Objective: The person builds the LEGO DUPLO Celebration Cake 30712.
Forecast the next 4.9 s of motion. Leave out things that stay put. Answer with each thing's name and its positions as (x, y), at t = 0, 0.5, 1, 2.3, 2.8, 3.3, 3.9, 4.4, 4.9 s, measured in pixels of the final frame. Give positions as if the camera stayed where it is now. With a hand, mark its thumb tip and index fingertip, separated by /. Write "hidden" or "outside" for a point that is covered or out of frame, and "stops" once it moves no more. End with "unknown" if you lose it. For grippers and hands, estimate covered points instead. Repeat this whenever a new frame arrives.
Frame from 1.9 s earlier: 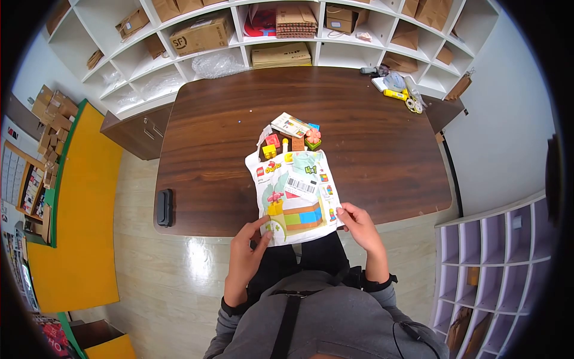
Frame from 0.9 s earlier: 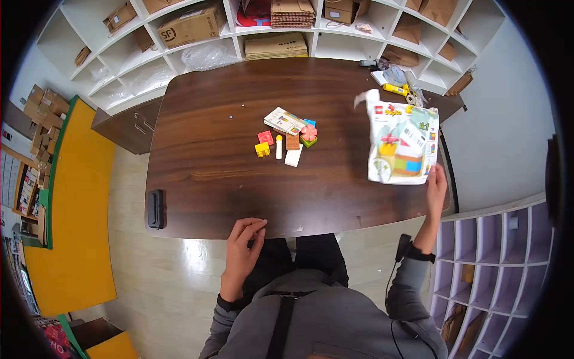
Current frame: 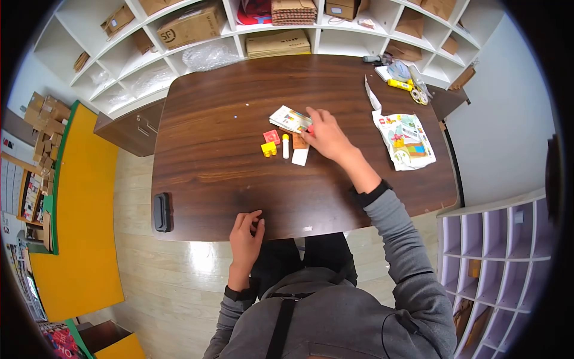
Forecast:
paper instruction leaflet: (290, 119) (282, 114) (312, 193) (325, 203) (322, 208) (308, 207) (305, 204) (289, 198) (324, 208)
left hand: (262, 219)/(260, 210) (265, 219)/(262, 208) (268, 197)/(287, 196) (314, 176)/(308, 156) (310, 208)/(301, 193) (303, 199)/(303, 186) (285, 197)/(296, 186) (279, 200)/(285, 190) (309, 225)/(329, 222)
right hand: (304, 131)/(310, 106) (297, 124)/(299, 121) (330, 193)/(327, 185) (327, 227)/(312, 197) (330, 199)/(309, 202) (303, 232)/(310, 193) (317, 218)/(313, 197) (325, 209)/(319, 193) (364, 192)/(330, 190)

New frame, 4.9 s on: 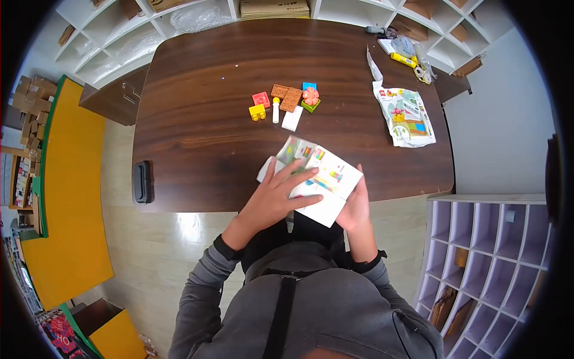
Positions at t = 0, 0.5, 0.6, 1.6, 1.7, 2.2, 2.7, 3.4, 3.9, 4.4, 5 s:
paper instruction leaflet: (316, 180) (293, 180) (296, 179) (300, 183) (298, 183) (285, 182) (300, 142) (285, 60) stops
coral red square brick: (261, 100) (261, 100) (261, 100) (261, 100) (261, 100) (261, 100) (261, 100) (261, 100) (261, 100) (264, 105) (268, 111)
white toy candle with yellow flame: (275, 110) (275, 110) (275, 110) (275, 110) (275, 110) (275, 110) (275, 110) (275, 110) (275, 110) (281, 125) (281, 118)
white curved brick: (291, 118) (291, 118) (291, 118) (291, 118) (291, 118) (291, 118) (291, 118) (291, 118) (291, 118) (293, 130) (292, 130)
brown 2x4 plate: (291, 100) (291, 100) (291, 100) (291, 100) (291, 100) (291, 100) (291, 100) (291, 100) (291, 100) (288, 115) (298, 111)
blue square brick: (309, 86) (309, 86) (309, 86) (309, 86) (309, 86) (309, 86) (309, 86) (309, 86) hidden hidden (318, 99)
lime green square brick: (310, 106) (310, 106) (310, 106) (310, 106) (310, 106) (310, 106) (310, 106) (310, 106) hidden hidden (316, 121)
pink flower piece: (310, 95) (310, 95) (310, 95) (310, 95) (310, 95) (310, 95) (310, 95) (310, 95) hidden hidden (320, 110)
left hand: (297, 197)/(320, 195) (262, 183)/(275, 163) (262, 177)/(271, 159) (279, 191)/(268, 163) (269, 188)/(261, 164) (247, 183)/(248, 173) (245, 153)/(250, 135) (251, 62)/(245, 52) (264, 75)/(253, 61) (282, 96)/(272, 85) (266, 123)/(259, 99)
right hand: (360, 165)/(322, 160) (329, 194)/(321, 184) (327, 198)/(320, 189) (315, 207)/(309, 194) (315, 207)/(309, 194) (316, 204)/(310, 194) (352, 172)/(346, 152) (320, 55)/(320, 49) (290, 82)/(289, 74) (287, 101)/(287, 92) (320, 116)/(320, 97)

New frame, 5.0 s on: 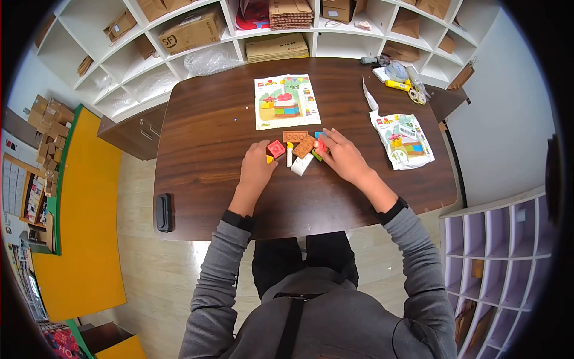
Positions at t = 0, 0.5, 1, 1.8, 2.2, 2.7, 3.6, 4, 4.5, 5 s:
yellow brick: (269, 159) (271, 167) (276, 172) (272, 168) (272, 169) (274, 176) (273, 184) stops
brown 2x4 plate: (304, 147) (304, 147) (304, 147) (301, 148) (296, 151) (295, 199) stops
lime green square brick: (317, 155) (314, 154) (314, 155) (313, 156) (313, 156) (313, 156) (321, 160) (317, 166) (319, 189) (316, 189)
pink flower piece: (321, 145) (316, 145) (317, 156) (325, 174) stops
left hand: (275, 160)/(268, 138) (276, 172)/(268, 148) (280, 177)/(274, 160) (277, 173)/(272, 156) (277, 174)/(272, 158) (276, 182)/(273, 165) (275, 189)/(274, 172) (276, 189)/(274, 173) (278, 192)/(276, 174) (288, 206)/(290, 180)
right hand: (322, 150)/(321, 133) (317, 150)/(316, 136) (319, 164)/(321, 145) (318, 152)/(310, 136) (307, 144)/(300, 138) (303, 205)/(303, 192) (326, 163)/(325, 148) (320, 165)/(323, 153) (323, 184)/(319, 174) (317, 195)/(321, 180)

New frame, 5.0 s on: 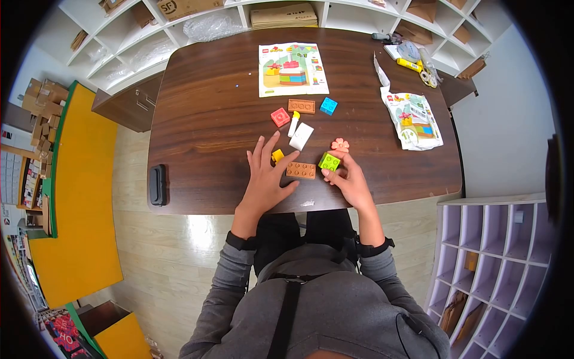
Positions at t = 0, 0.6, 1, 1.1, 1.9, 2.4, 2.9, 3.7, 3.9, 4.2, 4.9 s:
lime green square brick: (329, 162) (297, 166) (289, 169) (288, 170) (286, 166) (283, 167) (282, 168) (281, 166) (281, 165) (285, 158) (284, 167)
left hand: (291, 179)/(296, 151) (293, 178)/(290, 159) (291, 178)/(287, 160) (291, 178)/(287, 160) (290, 177)/(285, 162) (290, 179)/(286, 162) (291, 180)/(285, 162) (289, 179)/(284, 163) (290, 178)/(285, 163) stops
right hand: (324, 168)/(328, 153) (302, 175)/(305, 155) (297, 177)/(300, 158) (297, 177)/(300, 158) (291, 176)/(298, 156) (293, 178)/(297, 155) (301, 174)/(289, 156) (291, 178)/(291, 157) (292, 175)/(291, 153) (300, 169)/(297, 145) (303, 175)/(287, 157)

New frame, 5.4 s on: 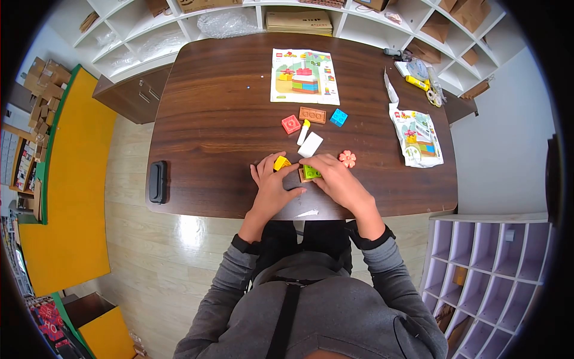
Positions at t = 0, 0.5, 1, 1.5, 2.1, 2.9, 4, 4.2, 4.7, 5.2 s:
blue square brick: (339, 118) (339, 118) (339, 118) (339, 118) (342, 124) (315, 177) stops
lime green square brick: (311, 171) (308, 175) (300, 178) stops
right hand: (317, 177)/(305, 159) (313, 180)/(300, 164) (304, 182)/(293, 165) (306, 167)/(302, 151) (342, 134)/(338, 112) (308, 184)/(320, 171) (307, 187)/(318, 171) (307, 185)/(318, 170) (304, 186)/(318, 171) (318, 123)/(321, 112)

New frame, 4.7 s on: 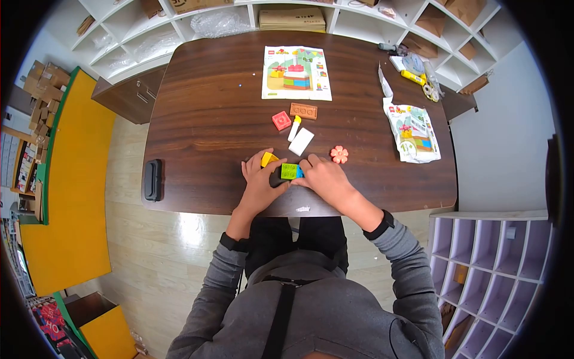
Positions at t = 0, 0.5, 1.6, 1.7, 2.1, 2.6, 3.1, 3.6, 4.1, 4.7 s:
white curved brick: (301, 141) (301, 141) (301, 141) (301, 141) (301, 141) (301, 141) (297, 145) (294, 165) stops
brown 2x4 plate: (303, 110) (303, 110) (293, 166) (293, 168) (293, 170) (294, 168) (297, 169) (290, 175) hidden hidden
right hand: (295, 182)/(308, 167) (308, 118)/(312, 108) (295, 174)/(299, 156) (294, 175)/(297, 157) (294, 177)/(296, 158) (296, 170)/(297, 156) (310, 144)/(299, 131) (302, 169)/(297, 152) (299, 170)/(297, 157) (294, 155)/(292, 140)

